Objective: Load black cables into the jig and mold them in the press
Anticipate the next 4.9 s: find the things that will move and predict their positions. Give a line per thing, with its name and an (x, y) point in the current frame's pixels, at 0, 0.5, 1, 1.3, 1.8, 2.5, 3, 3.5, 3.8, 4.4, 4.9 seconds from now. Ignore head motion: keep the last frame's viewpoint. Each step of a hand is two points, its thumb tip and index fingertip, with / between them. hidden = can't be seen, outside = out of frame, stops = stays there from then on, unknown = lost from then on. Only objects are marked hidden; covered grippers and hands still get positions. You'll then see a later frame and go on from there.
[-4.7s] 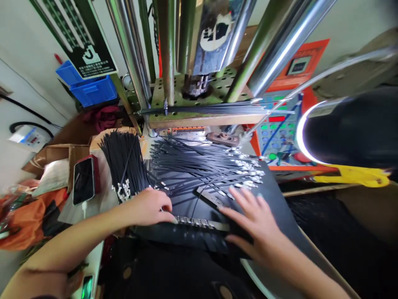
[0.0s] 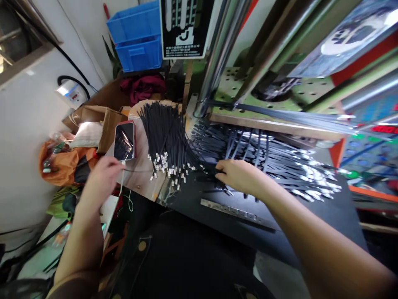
slotted metal jig bar: (236, 213) (245, 215) (259, 222) (256, 219) (241, 213) (235, 211) (235, 213) (253, 218) (255, 219) (252, 216) (251, 218)
bunch of black cables: (205, 166) (258, 185) (273, 225) (287, 262) (285, 263) (279, 264) (287, 269) (288, 266) (298, 278) (289, 263) (283, 261)
left hand: (148, 187)/(157, 184) (208, 198)/(218, 208) (231, 212)/(236, 217) (242, 215)/(244, 215) (223, 195)/(227, 197) (217, 224)/(209, 220) (122, 132)/(133, 129) (230, 213)/(230, 216) (227, 211)/(229, 213) (222, 208)/(227, 207) (227, 211)/(231, 211)
right hand: (219, 173)/(219, 176) (294, 196)/(289, 205) unknown

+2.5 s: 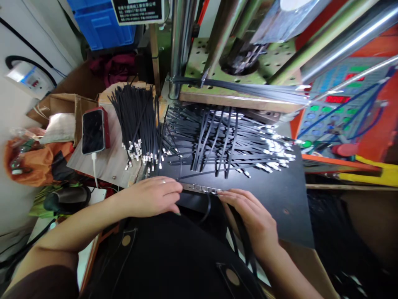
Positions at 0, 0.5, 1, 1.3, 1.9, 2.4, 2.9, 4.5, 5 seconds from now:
slotted metal jig bar: hidden hidden hidden (225, 92) (225, 92) (225, 92) (225, 92) (228, 90) (237, 87)
slotted metal jig bar: (202, 189) (203, 190) (219, 193) (221, 193) (219, 191) (220, 193) hidden hidden (207, 187)
bunch of black cables: (215, 140) (215, 140) (215, 140) (215, 140) (215, 140) (215, 140) (215, 140) (206, 127) (212, 135)
bunch of black cables: (239, 228) (245, 231) (247, 228) (254, 237) (248, 227) (244, 225) (233, 223) hidden hidden
left hand: (184, 203)/(179, 201) (70, 121)/(81, 117) (200, 191)/(201, 194) (197, 190)/(199, 191) (193, 188)/(198, 186) (198, 190)/(202, 189) (209, 191)/(224, 187) (205, 89)/(209, 85) unknown
right hand: (226, 202)/(218, 200) (236, 201)/(232, 201) (244, 199)/(235, 195) (267, 198)/(272, 192) (248, 202)/(247, 201) (245, 200)/(240, 199) (236, 203)/(226, 195) (290, 150)/(270, 148) unknown

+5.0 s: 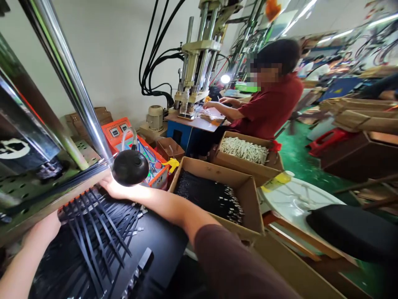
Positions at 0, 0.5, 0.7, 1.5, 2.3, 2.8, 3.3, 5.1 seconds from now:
slotted metal jig bar: (80, 202) (80, 201) (121, 237) (127, 254) stops
slotted metal jig bar: (138, 274) (138, 274) (138, 274) (138, 274) (138, 274) (86, 198) hidden hidden
bunch of black cables: (99, 236) (107, 242) (130, 266) (124, 213) hidden hidden hidden hidden
bunch of black cables: hidden outside outside outside outside (104, 241) (103, 237) (96, 248)

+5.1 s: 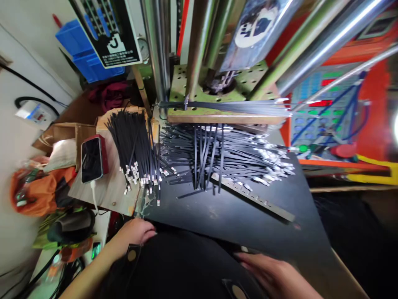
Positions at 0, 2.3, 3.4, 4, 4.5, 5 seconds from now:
slotted metal jig bar: (252, 197) (217, 218) (206, 213) (210, 218) (201, 209) (209, 215)
bunch of black cables: hidden (264, 279) (237, 264) (255, 266) (237, 260) (246, 265)
left hand: (151, 230)/(153, 233) (201, 211)/(208, 209) (198, 211)/(201, 201) (200, 205)/(211, 208) (170, 194)/(178, 197) (196, 212)/(202, 213)
right hand: (247, 253)/(239, 247) (253, 241)/(240, 233) (231, 235)/(216, 224) (240, 222)/(233, 216) (229, 220)/(221, 216) (248, 230)/(237, 222)

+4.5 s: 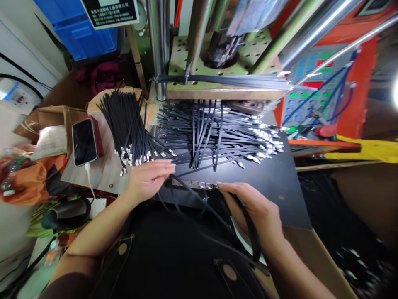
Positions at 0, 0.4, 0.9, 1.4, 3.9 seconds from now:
slotted metal jig bar: (200, 184) (209, 189) (202, 186) (202, 187) (213, 183)
slotted metal jig bar: hidden (208, 91) (208, 91) (208, 91) (218, 104)
bunch of black cables: (206, 135) (206, 135) (206, 135) (206, 135) (233, 139)
bunch of black cables: (236, 223) (243, 228) (241, 227) (239, 223) (209, 126)
left hand: (170, 171)/(178, 174) (195, 189)/(200, 190) (169, 170)/(179, 168) (176, 176)/(182, 180) (188, 97)/(196, 97)
right hand: (225, 194)/(218, 191) (244, 200)/(233, 194) (235, 194)/(229, 195) (227, 192)/(221, 183) (262, 95)/(252, 83)

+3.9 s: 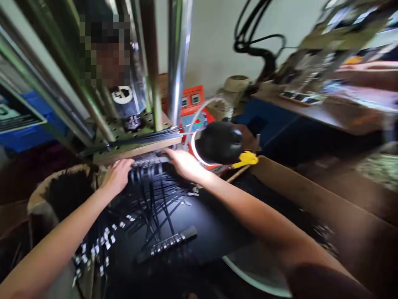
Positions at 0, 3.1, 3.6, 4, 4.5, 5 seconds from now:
slotted metal jig bar: (148, 169) hidden (192, 215) (192, 215) (176, 239) (157, 242)

